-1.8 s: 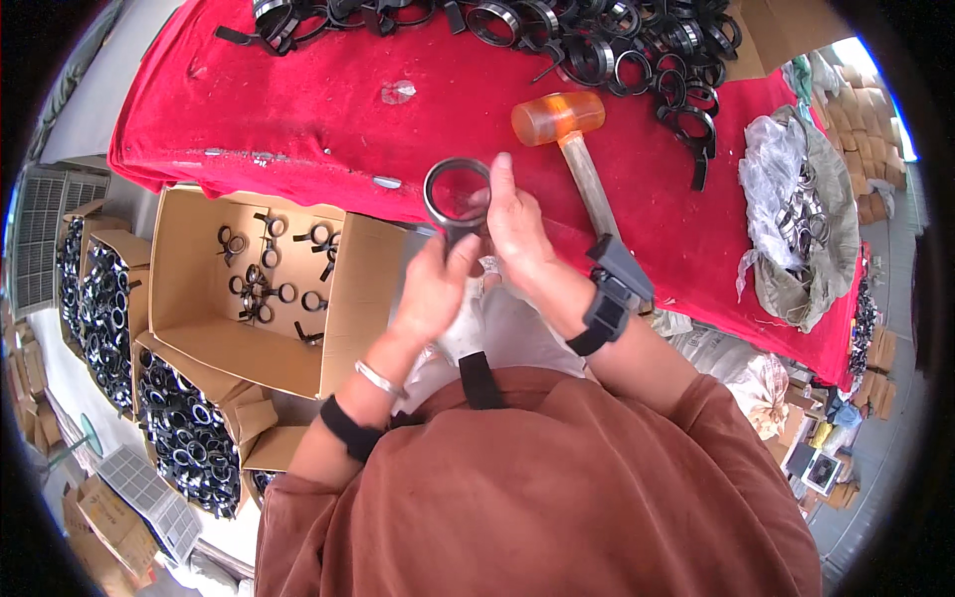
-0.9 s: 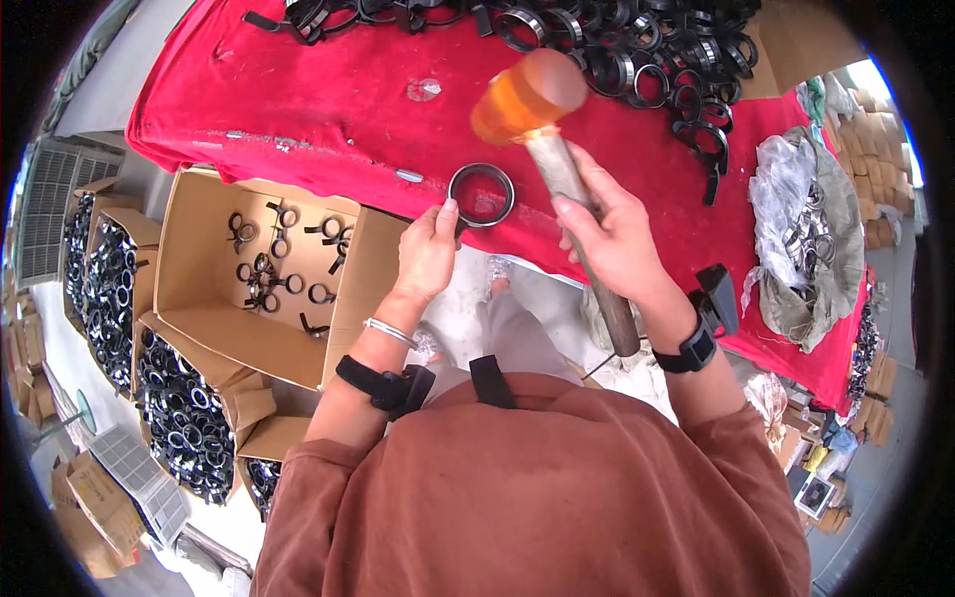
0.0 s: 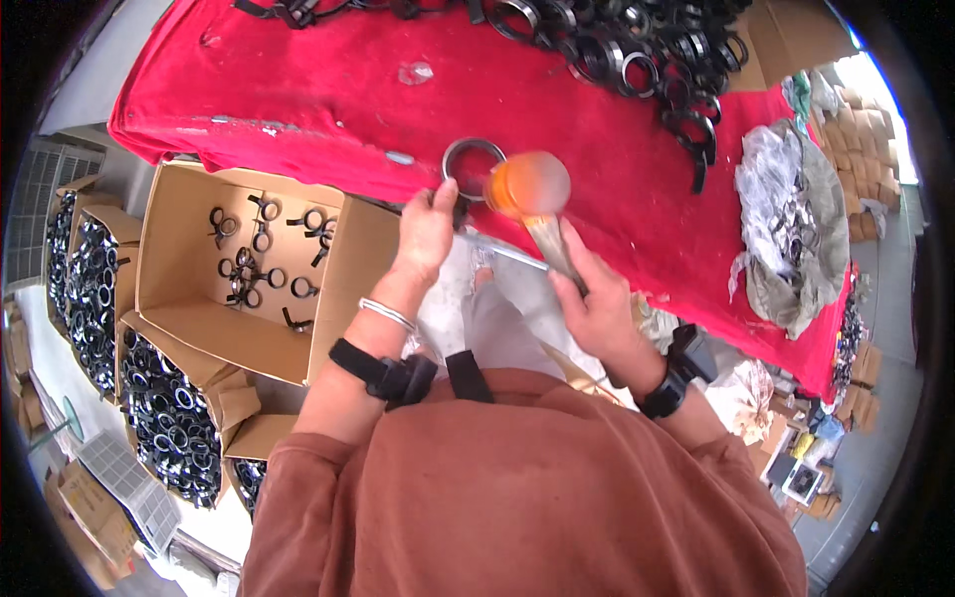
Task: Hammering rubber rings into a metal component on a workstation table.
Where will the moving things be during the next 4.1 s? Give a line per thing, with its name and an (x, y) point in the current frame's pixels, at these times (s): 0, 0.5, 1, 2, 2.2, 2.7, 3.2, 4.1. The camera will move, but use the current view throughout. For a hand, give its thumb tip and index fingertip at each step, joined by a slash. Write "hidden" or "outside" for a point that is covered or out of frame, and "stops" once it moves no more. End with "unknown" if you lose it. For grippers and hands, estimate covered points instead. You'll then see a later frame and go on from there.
orange mallet with wooden handle: (546, 231) (571, 186) (490, 148) (538, 140) (602, 127) (631, 204) (556, 243) (550, 101)
left hand: (446, 177)/(453, 199) (450, 177)/(455, 202) (449, 179)/(448, 203) (453, 182)/(462, 204) (451, 180)/(456, 202) (443, 180)/(449, 206) (451, 181)/(455, 200) (487, 191)/(451, 216)
right hand: (559, 279)/(570, 223) (578, 241)/(591, 174) (509, 191)/(511, 137) (546, 164)/(544, 128) (607, 157)/(605, 117) (616, 246)/(632, 191) (553, 277)/(558, 255) (548, 133)/(554, 72)

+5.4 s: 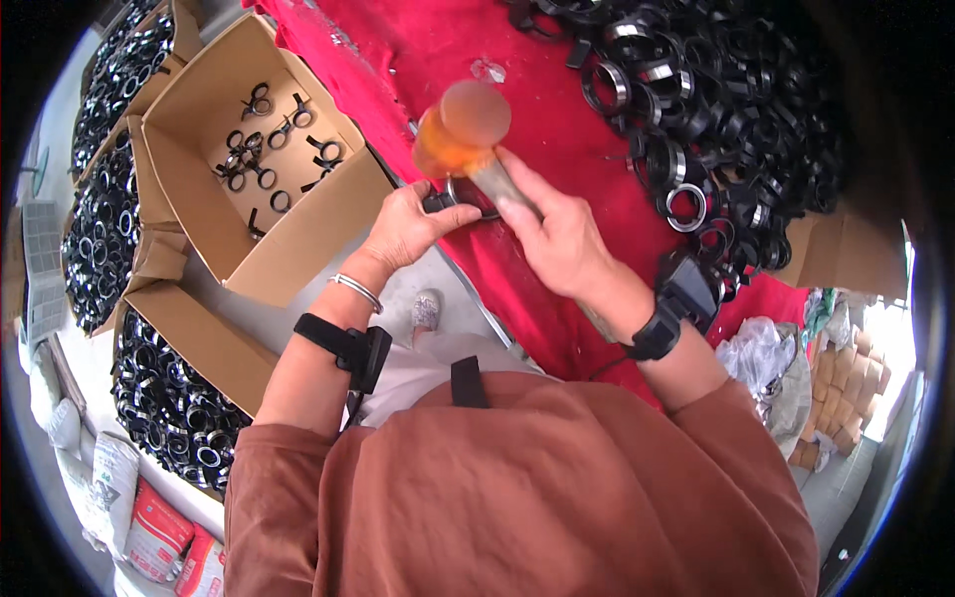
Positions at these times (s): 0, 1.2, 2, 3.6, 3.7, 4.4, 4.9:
orange mallet with wooden handle: (489, 176) (569, 223) (579, 229) (527, 125) (471, 125) (520, 245) (569, 203)
black and silver ring clamp: (473, 194) (427, 180) hidden hidden hidden hidden hidden
black and silver ring clamp: hidden (545, 13) (577, 33) (456, 162) stops
left hand: (474, 212)/(441, 206) (427, 210)/(406, 208) (552, 25)/(540, 30) (434, 167)/(432, 194) stops
right hand: (507, 204)/(505, 145) (577, 247)/(579, 210) (587, 254)/(586, 222) (509, 173)/(533, 111) (478, 149)/(492, 103) (520, 271)/(543, 217) (553, 276)/(579, 203)

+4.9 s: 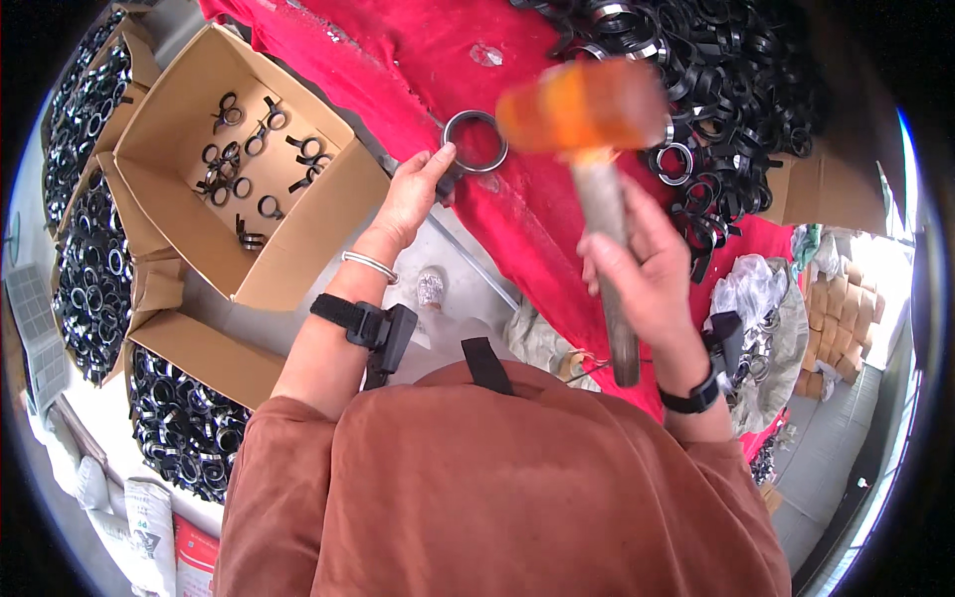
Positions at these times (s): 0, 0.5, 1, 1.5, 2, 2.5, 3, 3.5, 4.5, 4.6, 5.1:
orange mallet with wooden handle: (597, 179) (498, 129) (537, 120) (551, 178) (530, 217) (595, 268) (587, 264) (594, 267) (620, 113) (575, 114) (568, 76)
black and silver ring clamp: hidden hidden (651, 127) (651, 127) (651, 127) (651, 127) (651, 126) (494, 147) (483, 145) (484, 151) (496, 154)
left hand: (451, 146)/(453, 172) (454, 147)/(455, 172) (438, 151)/(442, 172) (447, 150)/(452, 173) (440, 143)/(451, 164) (334, 102)/(323, 106) (629, 130)/(614, 119) (451, 181)/(437, 204) (459, 148)/(435, 190) (462, 157)/(439, 193) (468, 169)/(451, 197)
right hand: (592, 242)/(602, 177) (514, 173)/(523, 128) (545, 156)/(554, 118) (551, 217)/(563, 182) (532, 264)/(549, 223) (588, 302)/(604, 272) (584, 299)/(592, 273) (590, 298)/(600, 272) (609, 138)/(594, 143) (569, 157)/(557, 146) (563, 76)/(560, 76)

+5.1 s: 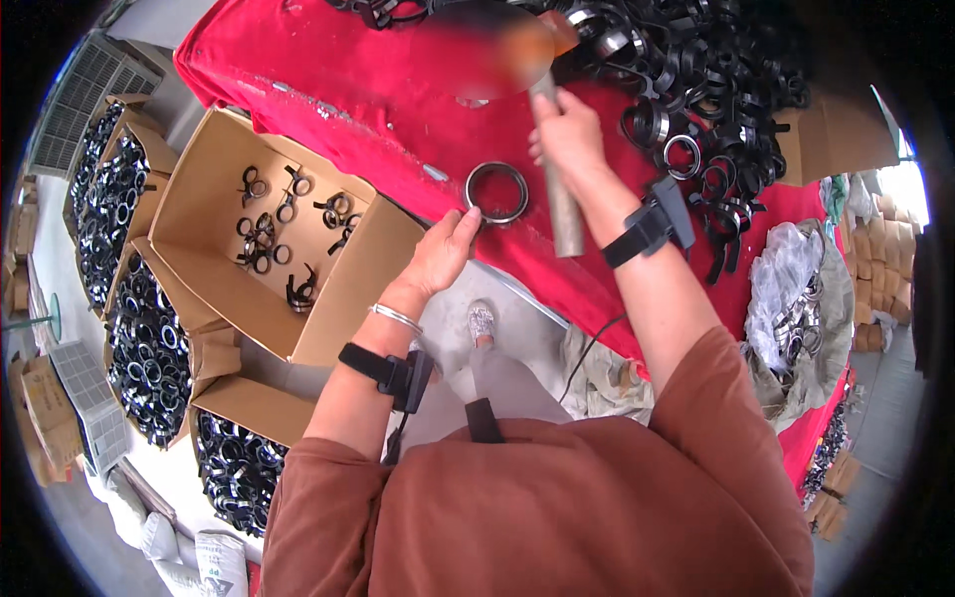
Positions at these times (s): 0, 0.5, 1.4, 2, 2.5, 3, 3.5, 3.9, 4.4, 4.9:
orange mallet with wooden handle: (543, 97) (610, 263) (522, 167) (552, 121) (601, 170) (566, 243) (561, 266) (580, 269) (541, 175) (509, 183)
left hand: (474, 212)/(467, 241) (465, 208)/(462, 237) (473, 211)/(467, 235) (466, 211)/(461, 233) (460, 208)/(462, 231) (462, 205)/(466, 228) (459, 204)/(465, 229) (499, 220)/(466, 233) (500, 225)/(468, 241) (496, 229)/(468, 250)
right hand: (537, 100)/(537, 99) (598, 311)/(623, 258) (540, 212)/(551, 154) (558, 187)/(572, 122) (588, 218)/(596, 181) (569, 283)/(584, 241) (561, 308)/(585, 263) (577, 301)/(577, 287) (547, 200)/(551, 160) (531, 208)/(517, 157)

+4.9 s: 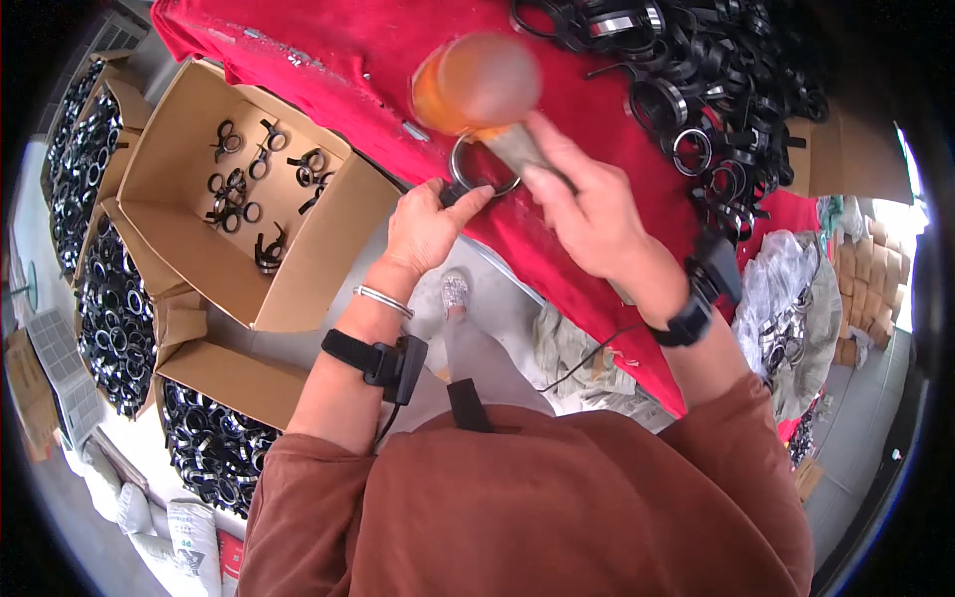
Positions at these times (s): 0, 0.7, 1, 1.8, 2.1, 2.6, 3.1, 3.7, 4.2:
orange mallet with wooden handle: (510, 142) (571, 116) (573, 180) (627, 250) (627, 246) (611, 248) (576, 262) (519, 151) (575, 159)
black and silver ring clamp: (485, 166) (482, 162) (464, 172) hidden hidden hidden hidden hidden hidden
black and silver ring clamp: (657, 104) (657, 104) (657, 104) (648, 101) (652, 77) (493, 167) (496, 167) (492, 171) (497, 178)
left hand: (486, 193)/(452, 213) (482, 191)/(443, 210) (455, 200)/(435, 205) (599, 73)/(598, 59) (589, 69)/(597, 44) (477, 211)/(441, 206) (475, 184)/(457, 212) (474, 181)/(461, 207) (477, 189)/(463, 217)
right hand: (534, 174)/(524, 113) (578, 144)/(582, 101) (582, 207)/(585, 163) (627, 273)/(635, 242) (628, 271)/(634, 240) (613, 273)/(623, 237) (576, 286)/(590, 242) (537, 186)/(537, 127) (585, 190)/(595, 140)

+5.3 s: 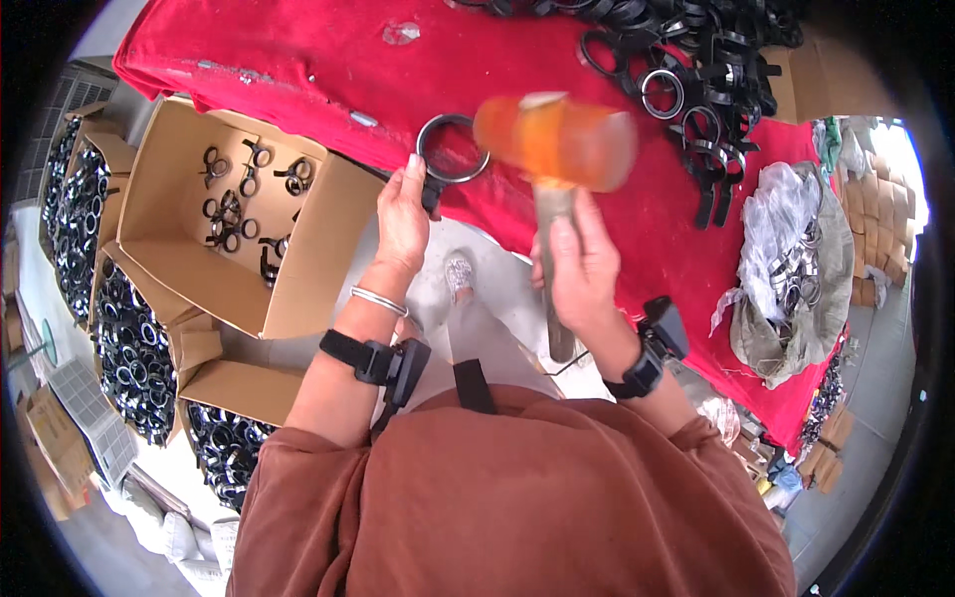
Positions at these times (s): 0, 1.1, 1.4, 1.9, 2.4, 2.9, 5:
orange mallet with wooden handle: (554, 201) (510, 82) (493, 90) (607, 192) (616, 217) (623, 217) (584, 194)
black and silver ring clamp: (452, 149) (456, 148) (451, 149) (315, 185) hidden hidden hidden
black and silver ring clamp: hidden hidden hidden hidden hidden (542, 74) (448, 144)
black and silver ring clamp: hidden hidden hidden hidden hidden (602, 27) (534, 51)
left hand: (414, 154)/(429, 182) (466, 181)/(438, 185) (461, 181)/(436, 183) (318, 219)/(315, 210) (650, 106)/(636, 66) (472, 80)/(476, 86) (433, 164)/(424, 194)
right hand: (559, 225)/(564, 179) (522, 117)/(529, 47) (511, 115)/(503, 73) (610, 222)/(618, 180) (618, 239)/(626, 205) (627, 237)/(630, 207) (579, 223)/(594, 167)

